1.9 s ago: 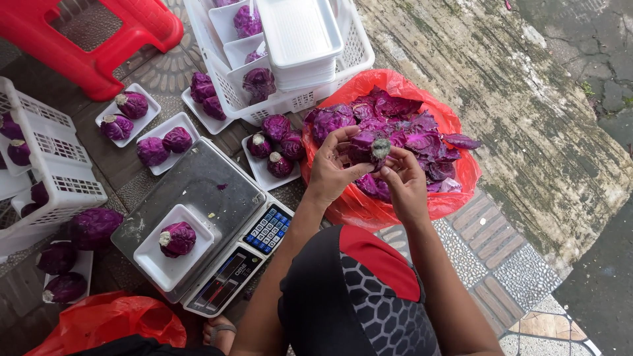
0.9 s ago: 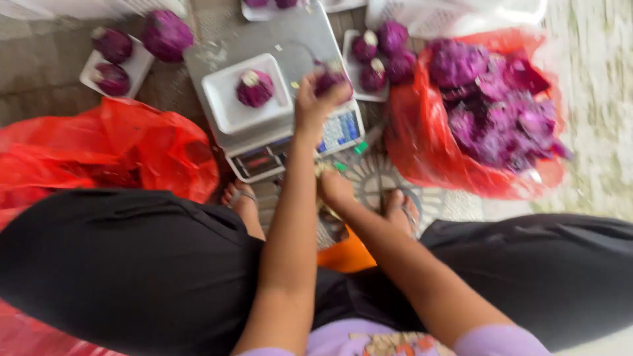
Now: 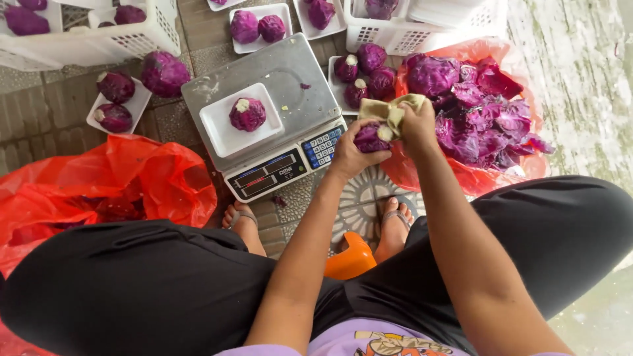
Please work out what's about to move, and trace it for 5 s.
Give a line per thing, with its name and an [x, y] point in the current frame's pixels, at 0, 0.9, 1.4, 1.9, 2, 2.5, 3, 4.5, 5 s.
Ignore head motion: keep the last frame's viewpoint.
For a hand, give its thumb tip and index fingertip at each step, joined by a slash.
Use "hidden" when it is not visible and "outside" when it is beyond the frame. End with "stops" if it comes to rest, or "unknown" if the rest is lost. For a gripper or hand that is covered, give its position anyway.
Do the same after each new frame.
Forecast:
small red cabbage: [373, 137] [360, 130] [338, 121] [349, 124] [351, 128] [295, 128] [229, 123] [227, 119] [230, 108]
small red cabbage with pale stem: [247, 114] [247, 114] [247, 114] [247, 114] [247, 114] [247, 114] [247, 114] [250, 119] [260, 117]
white foam tray: [241, 121] [241, 121] [241, 121] [241, 121] [241, 121] [241, 121] [241, 121] [245, 125] [255, 118]
yellowish cloth: [390, 112] [388, 110] [377, 127] [371, 131] [374, 131] [324, 161] [335, 200] [332, 205] [332, 205]
left hand: [389, 156]/[373, 122] [367, 127]/[359, 118] [327, 110]/[346, 118] [355, 126]/[347, 114] [363, 140]/[348, 112] [310, 134]/[286, 110] [222, 132]/[219, 111] [235, 137]/[208, 109] [238, 109]/[215, 110]
right hand: [395, 103]/[401, 101] [388, 110]/[400, 106] [363, 125]/[376, 115] [371, 119]/[378, 112] [371, 117]/[376, 111] [312, 151]/[314, 144] [324, 213]/[322, 197] [257, 138]/[249, 93] [271, 133]/[256, 102]

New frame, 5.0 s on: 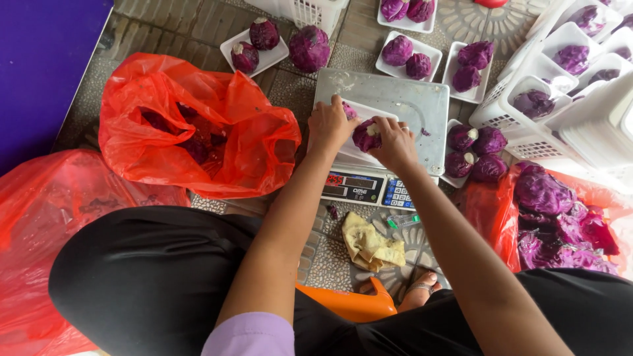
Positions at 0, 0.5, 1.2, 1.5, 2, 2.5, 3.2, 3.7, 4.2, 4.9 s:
small red cabbage: [347, 112] [348, 121] [213, 4] outside outside [189, 12] [252, 25] stops
small red cabbage with pale stem: [368, 135] [372, 139] outside outside outside [224, 15] hidden hidden hidden hidden
white foam tray: [364, 133] [360, 133] [239, 1] outside outside [203, 13] [247, 34] stops
green and clear utility knife: [404, 221] [404, 221] [404, 221] [404, 221] [404, 221] [404, 221] [404, 221] [404, 221] [472, 212] outside
left hand: [360, 119]/[339, 108] [358, 110]/[333, 115] outside/[223, 7] outside outside/[141, 6] [188, 5]/[189, 28] unknown
right hand: [369, 155]/[375, 121] [377, 133]/[398, 133] [426, 103]/[441, 89] [411, 122]/[422, 105] [399, 132]/[406, 117] [411, 148]/[420, 129] [615, 206]/[614, 212] [616, 236]/[614, 241] [497, 254]/[502, 232] [605, 272]/outside

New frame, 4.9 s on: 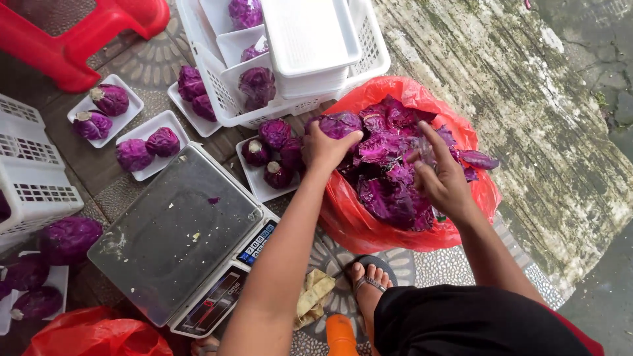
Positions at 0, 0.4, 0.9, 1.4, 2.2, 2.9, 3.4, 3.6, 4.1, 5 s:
green and clear utility knife: [425, 158] [390, 181] [445, 213] [463, 216] [437, 229] [460, 230] [423, 231] [430, 221] [425, 201] [425, 201]
large red cabbage: [337, 131] [356, 148] [366, 158] [374, 173] [377, 182] [354, 181] [362, 177] [363, 175] [348, 177] [197, 222]
white foam tray: [310, 32] [310, 32] [310, 32] [310, 32] [310, 32] [310, 32] [310, 32] [310, 32] [310, 32] [295, 12]
left hand: [363, 137]/[319, 124] [380, 174]/[342, 116] [387, 192]/[343, 130] [377, 190]/[362, 147] [389, 211]/[363, 157] [348, 183]/[348, 159] [345, 172]/[352, 167] [348, 171]/[350, 170] [329, 178]/[338, 172] [170, 244]/[190, 210]
right hand: [423, 164]/[424, 123] [397, 186]/[391, 145] [435, 159]/[424, 133] [455, 174]/[428, 149] [418, 189]/[423, 210] [447, 178]/[446, 213] [417, 196]/[402, 162] [435, 184]/[415, 160] [391, 123]/[391, 117] [366, 21]/outside

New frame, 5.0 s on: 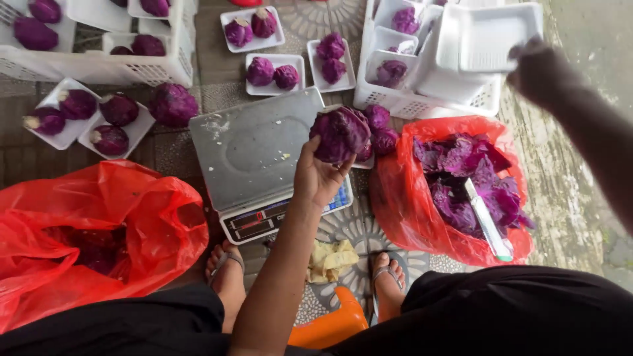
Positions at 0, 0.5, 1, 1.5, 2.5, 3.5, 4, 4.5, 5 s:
yellowish cloth: [330, 260] [330, 260] [330, 260] [330, 260] [352, 141] [324, 234] [345, 211] [348, 141] [344, 209]
large red cabbage: [340, 135] [260, 114] [243, 145] [281, 150] [313, 159] [271, 139] stops
white foam tray: [497, 38] [434, 12] [273, 145] stops
left hand: [319, 138]/[330, 127] [246, 123]/[245, 108] [255, 148]/[213, 137] [290, 156]/[261, 127] [321, 158]/[299, 133] [272, 133]/[255, 126] [206, 97]/[191, 87] [228, 126]/[226, 120] [289, 156]/[254, 109]
right hand: [513, 75]/[512, 56] [478, 34]/[470, 40] [323, 147]/[308, 135] [329, 251]/[326, 246] [351, 137]/[345, 142] [294, 235]/[308, 235] [324, 201]/[330, 204] [334, 140]/[344, 135] [331, 213]/[323, 211]

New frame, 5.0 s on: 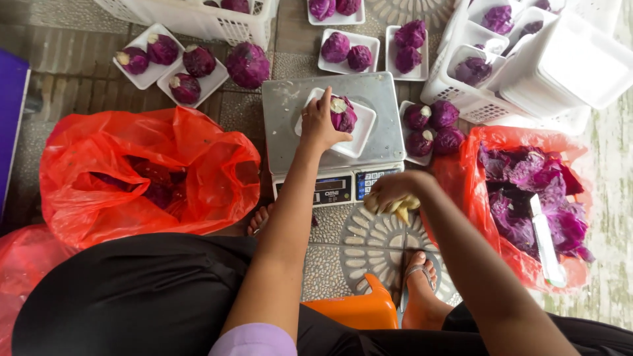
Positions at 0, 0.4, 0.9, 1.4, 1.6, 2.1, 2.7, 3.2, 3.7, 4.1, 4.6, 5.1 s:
yellowish cloth: [394, 203] [365, 222] stops
green and clear utility knife: [547, 242] [547, 242] [547, 242] [576, 227] [588, 221] [574, 219] [577, 223] [582, 226] [578, 264] [595, 265] [595, 213] hidden
large red cabbage: [338, 115] [355, 96] [521, 129] [544, 154] [546, 163] [547, 173] [538, 183] [537, 186] [537, 190] [524, 195] [515, 193] [572, 206]
left hand: [352, 139]/[327, 86] [367, 81]/[347, 79] [515, 124]/[514, 130] [526, 134]/[546, 160] [527, 141]/[545, 167] [536, 151]/[543, 179] [530, 161]/[534, 189] [532, 164]/[535, 191] [534, 167]/[531, 185] [536, 204]/[515, 177] [534, 200]/[507, 178] [570, 234]/[581, 183]
right hand: [382, 204]/[372, 201] [399, 201]/[399, 171] [553, 153]/[570, 126] [535, 221]/[537, 214] [581, 219]/[586, 196] [574, 222]/[578, 188] [577, 222]/[571, 192] [573, 219]/[569, 187] [572, 224]/[563, 198] [594, 223]/[589, 199] [551, 211]/[602, 187] [605, 201]/[593, 196]

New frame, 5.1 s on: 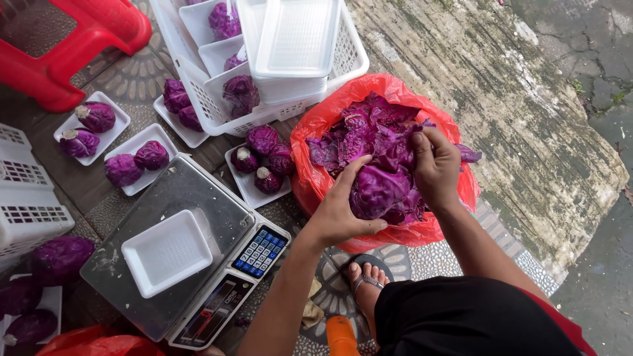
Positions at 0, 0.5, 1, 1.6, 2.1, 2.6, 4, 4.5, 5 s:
large red cabbage: [377, 191] [375, 189] [362, 190] [369, 183] [361, 183] [329, 163] [346, 165] [348, 173] [351, 172]
left hand: [388, 229]/[370, 156] [379, 190]/[368, 163] [361, 172]/[348, 176] [376, 196]/[357, 157] [379, 211]/[356, 150] [293, 159]/[319, 148] [365, 178]/[316, 146] [358, 188]/[331, 148] [362, 195]/[334, 141]
right hand: [418, 135]/[407, 138] [421, 122]/[413, 121] [386, 172]/[372, 161] [392, 173]/[394, 147] [395, 161]/[398, 146] [407, 157]/[406, 140] [380, 173]/[381, 169] [398, 158]/[399, 142] [386, 178]/[379, 153]

